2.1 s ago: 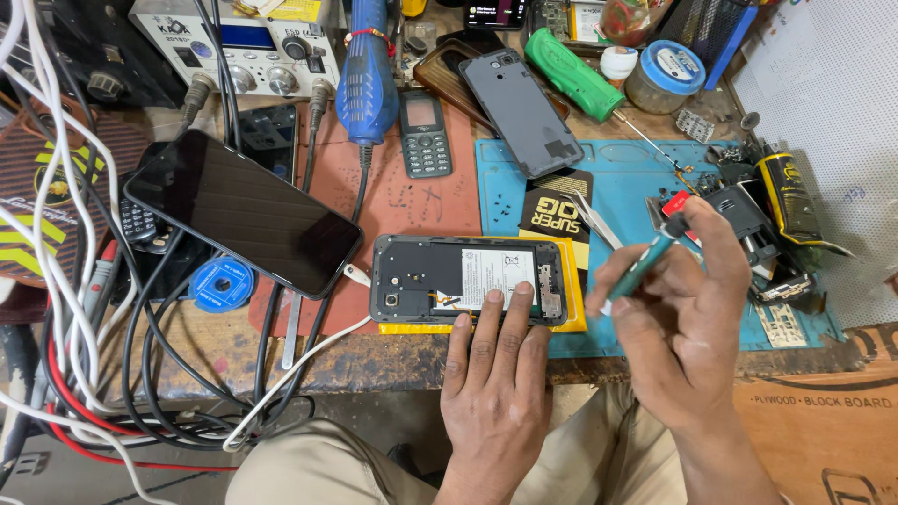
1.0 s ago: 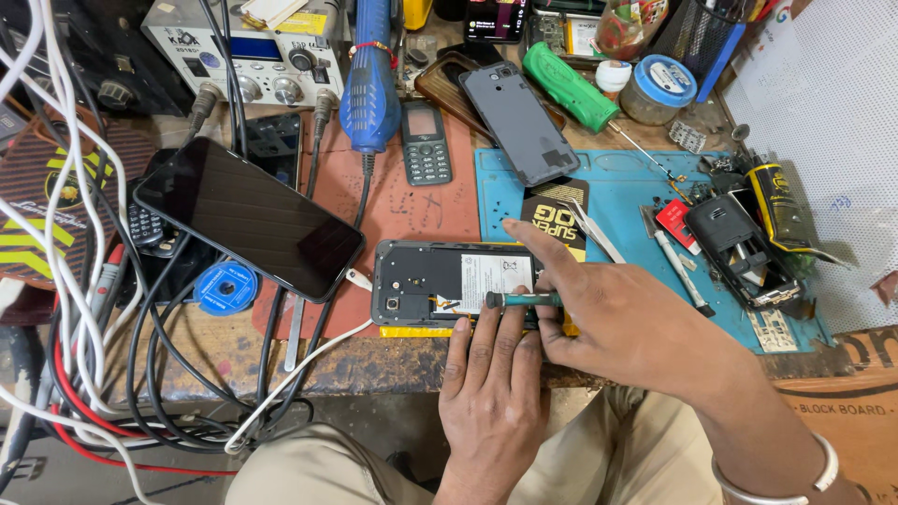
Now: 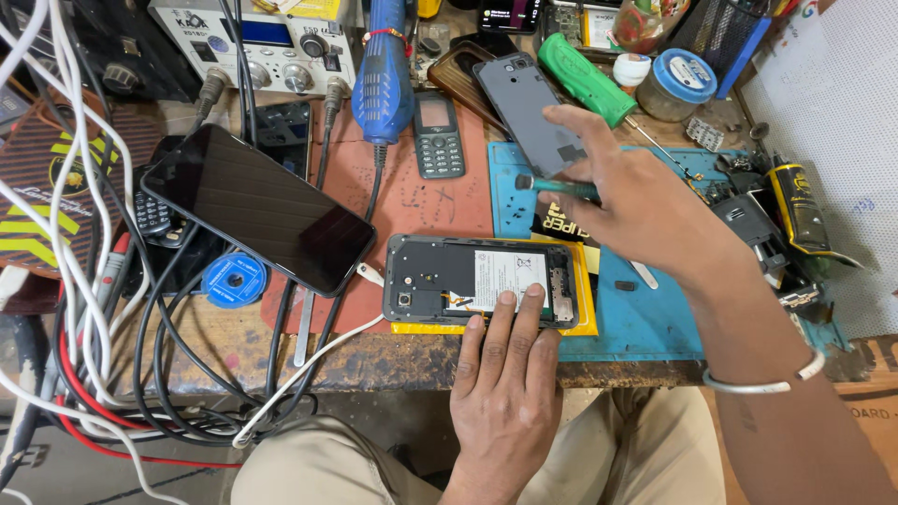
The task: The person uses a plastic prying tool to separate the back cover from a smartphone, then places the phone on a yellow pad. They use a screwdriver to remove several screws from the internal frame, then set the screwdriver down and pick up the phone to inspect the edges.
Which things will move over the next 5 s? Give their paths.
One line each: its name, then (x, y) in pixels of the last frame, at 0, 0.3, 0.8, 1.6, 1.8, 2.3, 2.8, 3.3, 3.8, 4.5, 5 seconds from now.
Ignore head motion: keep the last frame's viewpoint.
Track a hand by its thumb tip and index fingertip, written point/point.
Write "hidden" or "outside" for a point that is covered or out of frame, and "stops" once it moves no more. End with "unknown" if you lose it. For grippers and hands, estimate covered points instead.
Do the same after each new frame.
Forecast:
blue-grey smartphone with exposed battery: (480, 282) (480, 282) (480, 282) (480, 282) (481, 279) (502, 257) (456, 218) (459, 219) (459, 225) (477, 232) (469, 225)
small dark green precision screwdriver: (558, 187) (552, 229) (643, 167) (657, 217) stops
left hand: (542, 353)/(546, 333) (542, 349)/(545, 333) (541, 351)/(545, 332) (604, 414)/(553, 363) (593, 414)/(546, 365) (519, 399)/(475, 361) (523, 234)/(432, 191) (413, 174)/(455, 182) (433, 177)/(459, 188) (468, 185)/(478, 183) (468, 185)/(477, 190)
right hand: (552, 204)/(558, 114) (560, 243)/(552, 148) (647, 194)/(640, 140) (562, 343)/(536, 254) (546, 338)/(539, 241) (560, 320)/(558, 265) (577, 271)/(539, 246) (564, 309)/(578, 274) (558, 311)/(573, 282) (569, 307)/(593, 279) (554, 309)/(585, 272)

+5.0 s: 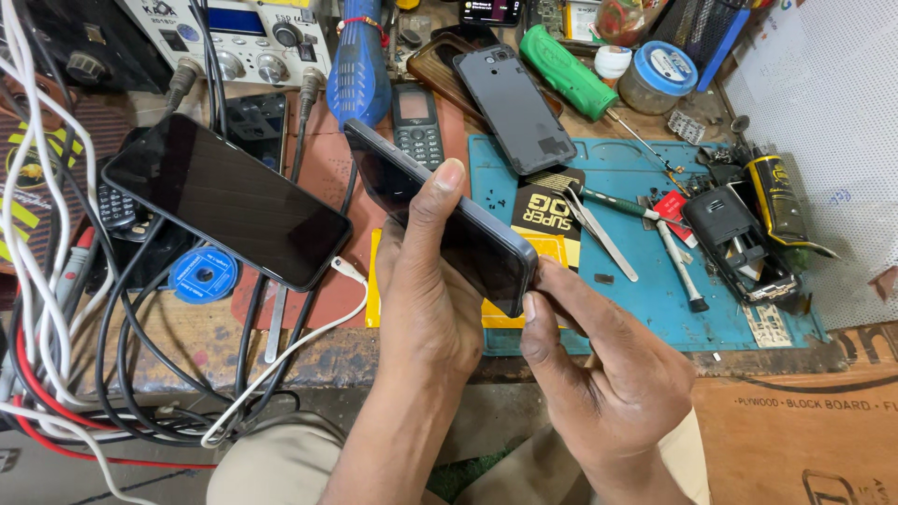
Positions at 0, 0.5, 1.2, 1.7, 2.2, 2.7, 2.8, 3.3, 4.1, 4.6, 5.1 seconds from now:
blue-grey smartphone with exposed battery: (443, 215) (461, 222) (446, 212) (442, 211) (444, 211) (445, 213) (444, 212) (438, 214) stops
left hand: (441, 174)/(453, 180) (469, 186)/(465, 191) (460, 196)/(446, 178) (450, 190)/(447, 189) (453, 196)/(448, 190) (456, 199)/(447, 193) (455, 200)/(447, 194) (449, 197)/(446, 195) (440, 197)/(437, 202) (438, 196)/(437, 198) (442, 196)/(440, 208)
right hand: (532, 300)/(562, 263) (534, 309)/(575, 255) (579, 301)/(602, 262) (653, 224)/(676, 201) (650, 217)/(659, 185) (652, 218)/(666, 161) (650, 217)/(669, 153) (672, 194)/(674, 148) (647, 190)/(630, 159) (646, 212)/(648, 145) (658, 209)/(666, 150)

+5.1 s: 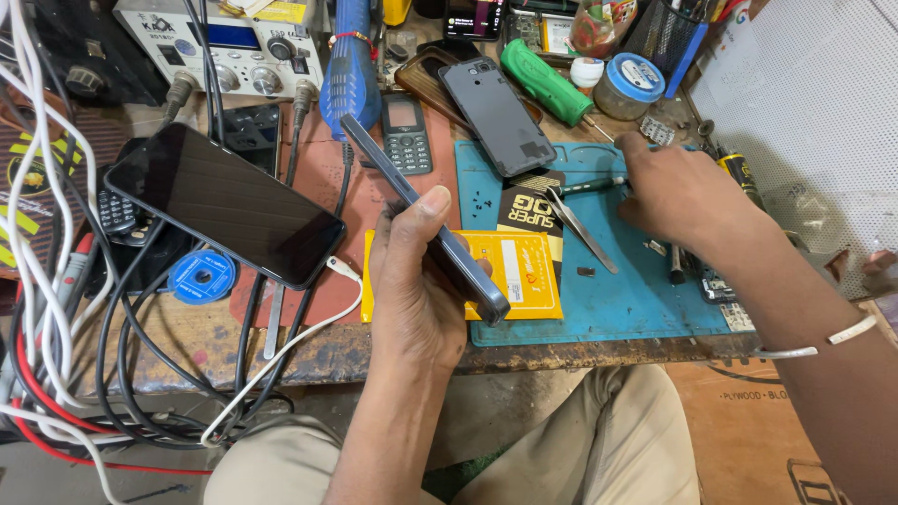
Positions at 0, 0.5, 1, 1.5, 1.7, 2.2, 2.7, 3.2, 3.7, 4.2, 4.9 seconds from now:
blue-grey smartphone with exposed battery: (425, 219) (424, 219) (425, 218) (425, 219) (428, 219) (429, 224) (433, 225) (489, 226) (592, 210) (534, 227) (540, 223)
thin flat metal prying blade: hidden hidden hidden (643, 202) (652, 206) (633, 223) (591, 282) (589, 218) (663, 166) (714, 199) (636, 214)
left hand: (430, 195)/(428, 208) (429, 198)/(427, 211) (430, 199)/(425, 209) (431, 199)/(426, 212) (431, 201)/(425, 216) (428, 201)/(430, 219) (427, 198)/(441, 216) (464, 209)/(501, 207) (588, 286)/(458, 155) (557, 264)/(472, 171) (570, 266)/(474, 155)
right hand: (635, 209)/(639, 153) (619, 222)/(616, 151) (621, 207)/(622, 164) (649, 196)/(639, 179) (660, 193)/(651, 178) (645, 236)/(649, 206) (601, 302)/(608, 253) (557, 277)/(635, 191) (620, 213)/(694, 141) (701, 221)/(712, 194) (647, 232)/(677, 192)

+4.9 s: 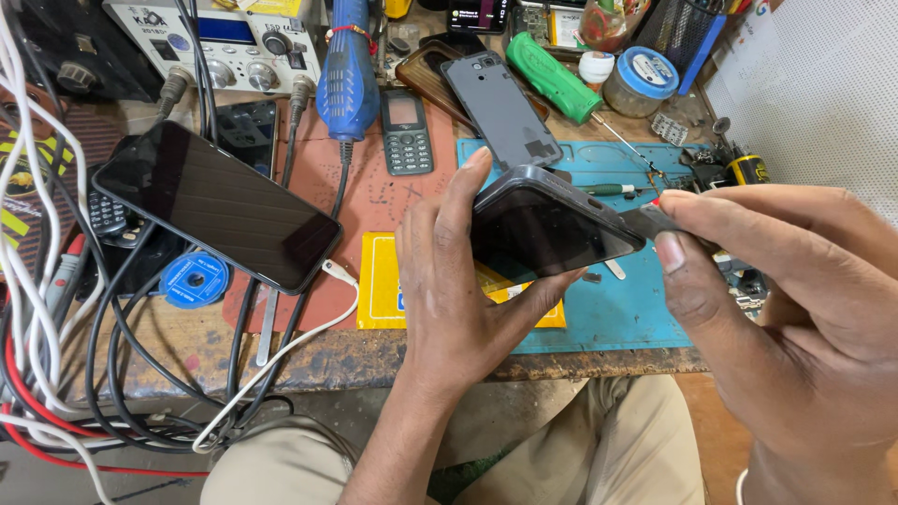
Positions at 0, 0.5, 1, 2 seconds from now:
thin flat metal prying blade: (647, 220) (637, 221) (610, 216) (627, 218)
left hand: (575, 271)/(474, 155) (578, 270)/(472, 156) (562, 267)/(468, 173) (560, 266)/(489, 166)
right hand: (658, 239)/(692, 197) (660, 240)/(689, 197) (626, 248)/(642, 215) (653, 245)/(666, 202)

